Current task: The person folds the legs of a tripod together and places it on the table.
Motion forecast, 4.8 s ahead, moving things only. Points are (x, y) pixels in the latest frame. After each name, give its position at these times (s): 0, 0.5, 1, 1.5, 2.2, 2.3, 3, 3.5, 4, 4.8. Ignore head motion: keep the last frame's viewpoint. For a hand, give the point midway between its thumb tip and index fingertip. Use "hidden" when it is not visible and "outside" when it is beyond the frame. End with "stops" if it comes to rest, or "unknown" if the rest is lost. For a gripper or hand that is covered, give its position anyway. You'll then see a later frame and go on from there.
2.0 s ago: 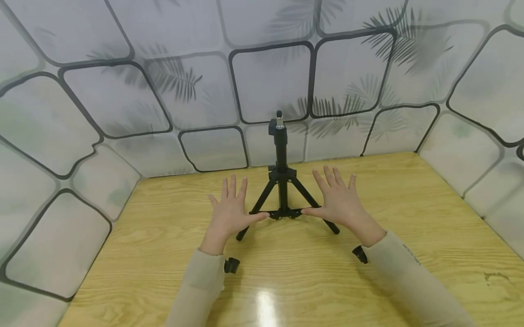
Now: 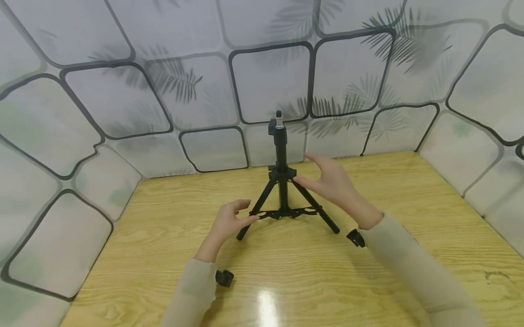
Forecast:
right hand: (299, 166) (291, 144) (284, 129) (277, 126) (277, 128) (277, 128) (278, 129) stops

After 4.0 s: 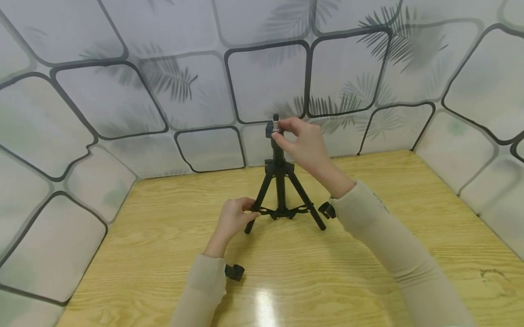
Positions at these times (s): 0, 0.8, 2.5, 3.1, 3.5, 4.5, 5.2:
left hand: (259, 209) (262, 205) (267, 198) (269, 197) (270, 196) (273, 194) (275, 194)

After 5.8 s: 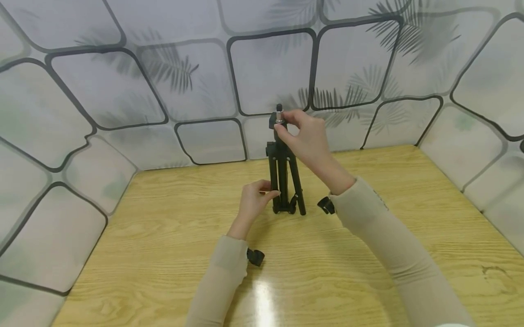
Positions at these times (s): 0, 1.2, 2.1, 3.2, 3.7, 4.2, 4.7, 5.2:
right hand: (277, 122) (293, 168) (295, 184) (291, 181) (290, 181) (297, 175) (297, 169) (295, 169)

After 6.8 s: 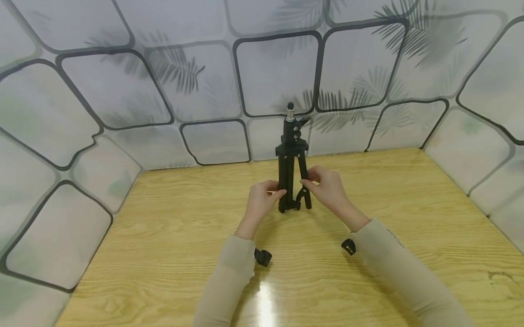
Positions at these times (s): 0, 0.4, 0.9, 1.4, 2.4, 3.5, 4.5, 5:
right hand: (303, 178) (303, 178) (301, 177) (301, 177) (298, 177) (297, 177) (295, 185) (295, 191)

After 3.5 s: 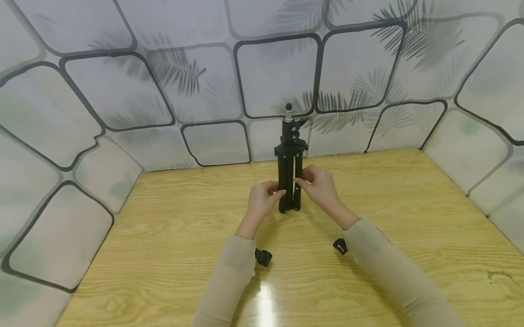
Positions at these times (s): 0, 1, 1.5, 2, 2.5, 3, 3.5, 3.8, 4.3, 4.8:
left hand: (284, 188) (285, 188) (285, 188) (285, 187) (285, 187) (282, 181) (275, 148) (285, 122) (293, 110) (277, 114)
right hand: (297, 177) (295, 186) (295, 191) (295, 194) (294, 197) (294, 198) (295, 199) (296, 202) (296, 202) (299, 195)

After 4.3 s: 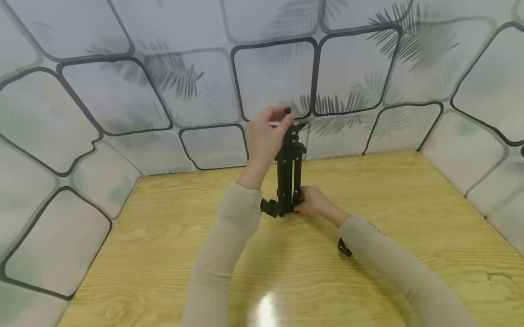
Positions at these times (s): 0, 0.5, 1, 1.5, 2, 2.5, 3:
black tripod: (289, 166) (283, 166) (278, 169) (278, 179) (282, 190) (283, 200) hidden
left hand: (290, 113) (275, 117) (245, 134) (229, 162) (230, 190) (234, 206) unknown
right hand: (295, 205) (297, 197) (310, 191) (321, 188) (329, 186) (328, 191) unknown

